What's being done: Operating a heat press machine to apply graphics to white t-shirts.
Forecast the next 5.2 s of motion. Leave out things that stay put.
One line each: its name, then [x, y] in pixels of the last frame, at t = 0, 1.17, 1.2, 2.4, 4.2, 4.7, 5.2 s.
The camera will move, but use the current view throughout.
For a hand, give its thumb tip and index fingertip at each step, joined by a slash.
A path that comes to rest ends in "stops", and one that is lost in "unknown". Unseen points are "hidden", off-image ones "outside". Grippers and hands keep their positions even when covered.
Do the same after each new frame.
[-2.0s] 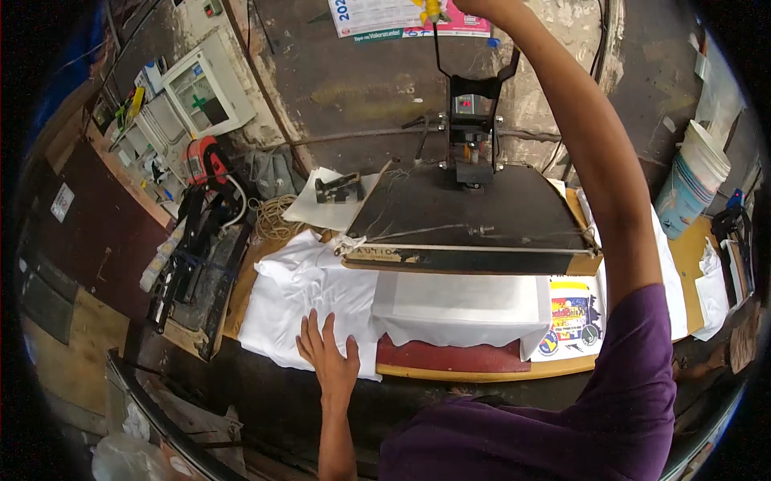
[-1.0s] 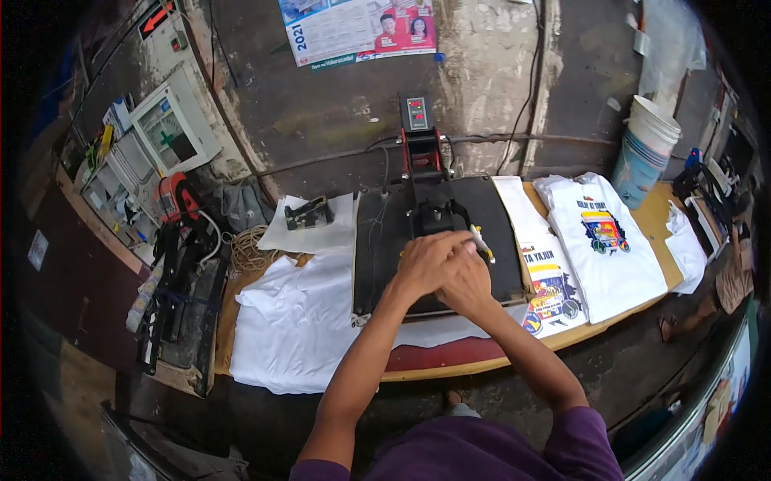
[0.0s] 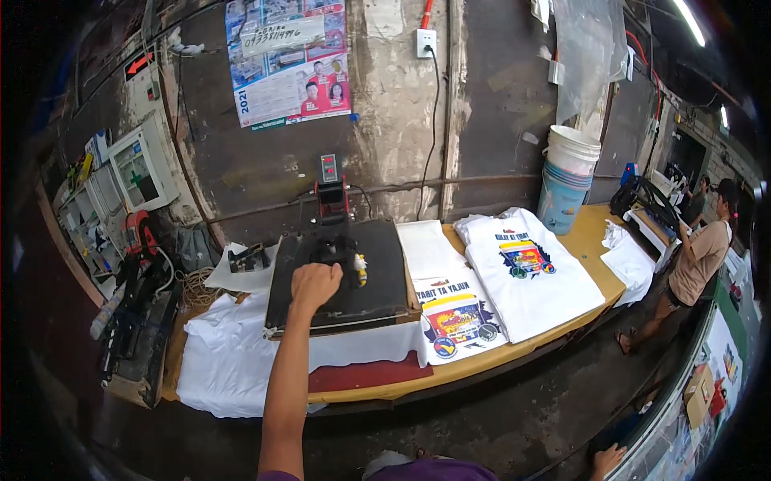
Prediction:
left hand: [337, 267]/[324, 279] [314, 266]/[309, 276] stops
right hand: [606, 447]/[620, 445] [620, 447]/[641, 440] [619, 447]/[641, 440] [620, 445]/[640, 443] [619, 446]/[641, 441] [619, 446]/[636, 444] [619, 446]/[642, 440]

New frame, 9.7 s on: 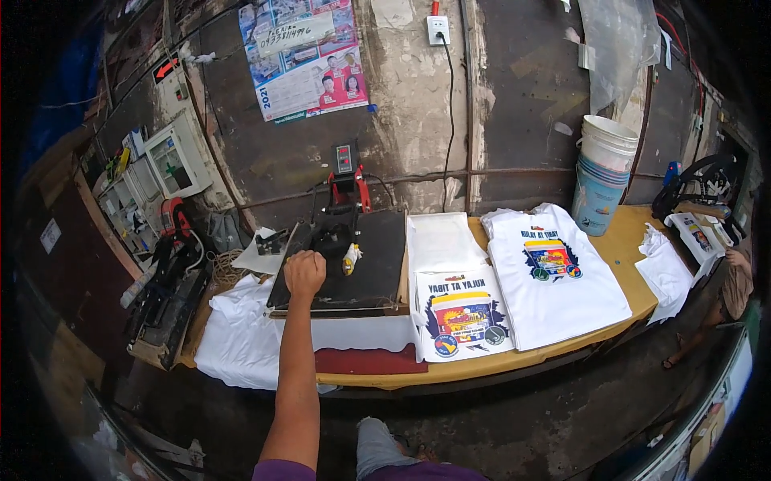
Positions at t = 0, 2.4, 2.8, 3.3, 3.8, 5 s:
right hand: outside [621, 471]/[637, 464] [623, 467]/[638, 463] outside outside outside

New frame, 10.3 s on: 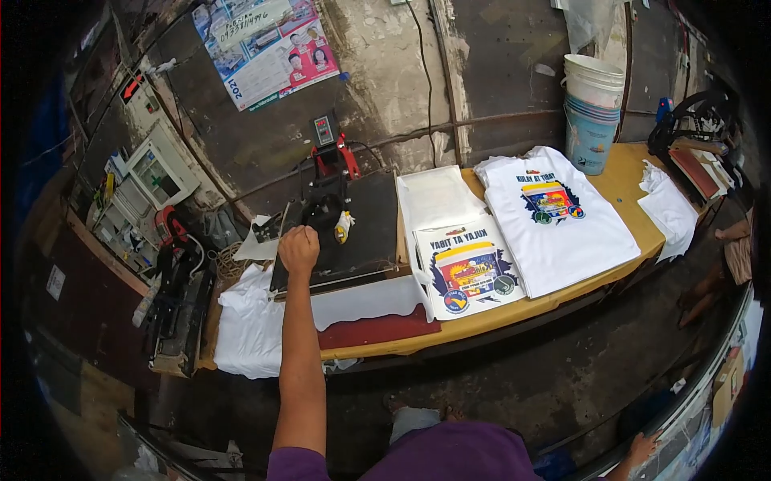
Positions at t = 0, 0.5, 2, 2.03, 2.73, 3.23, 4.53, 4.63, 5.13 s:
black heat press lid with lever handle: [330, 219] [330, 219] [349, 222] stops
left hand: [308, 227]/[306, 237] [308, 227]/[306, 238] [320, 231]/[316, 212] [322, 232]/[318, 212] [337, 241]/[329, 223] [333, 235]/[327, 226] [333, 241]/[328, 223] stops
right hand: [643, 439]/[664, 430] [644, 430]/[661, 431] [337, 255]/[332, 236] [338, 255]/[335, 237] [326, 246]/[333, 240] stops

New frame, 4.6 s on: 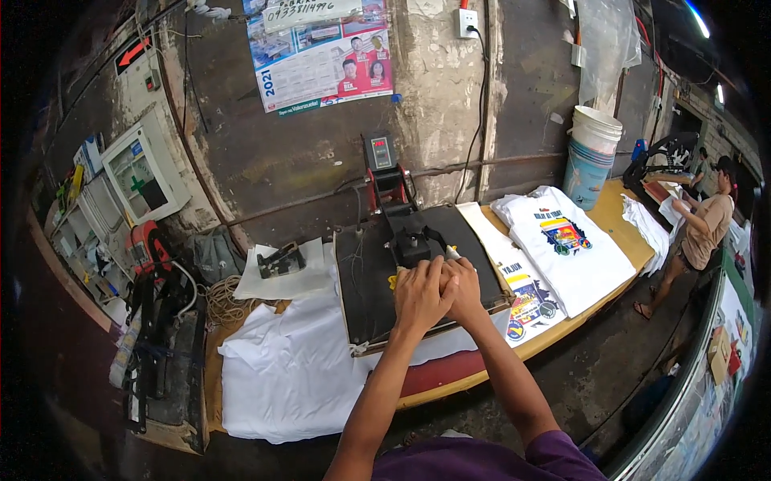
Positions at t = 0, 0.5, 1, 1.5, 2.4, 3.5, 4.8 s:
black heat press lid with lever handle: [413, 255] [413, 258] [414, 263] [410, 267] [404, 228] [404, 218] [404, 218]
white transfer paper sheet: hidden hidden hidden hidden [427, 301] [481, 320] [464, 245]
left hand: [452, 279]/[440, 259] [453, 281]/[440, 260] [460, 290]/[439, 263] [464, 289]/[441, 273] [270, 297]/[272, 292] [468, 398]/[470, 391] [517, 357]/[511, 354]
right hand: [429, 284]/[434, 279] [428, 287]/[434, 278] [428, 295]/[431, 287] [431, 309]/[436, 305] [377, 69]/[374, 44] [543, 295]/[540, 300] [483, 271]/[484, 268]

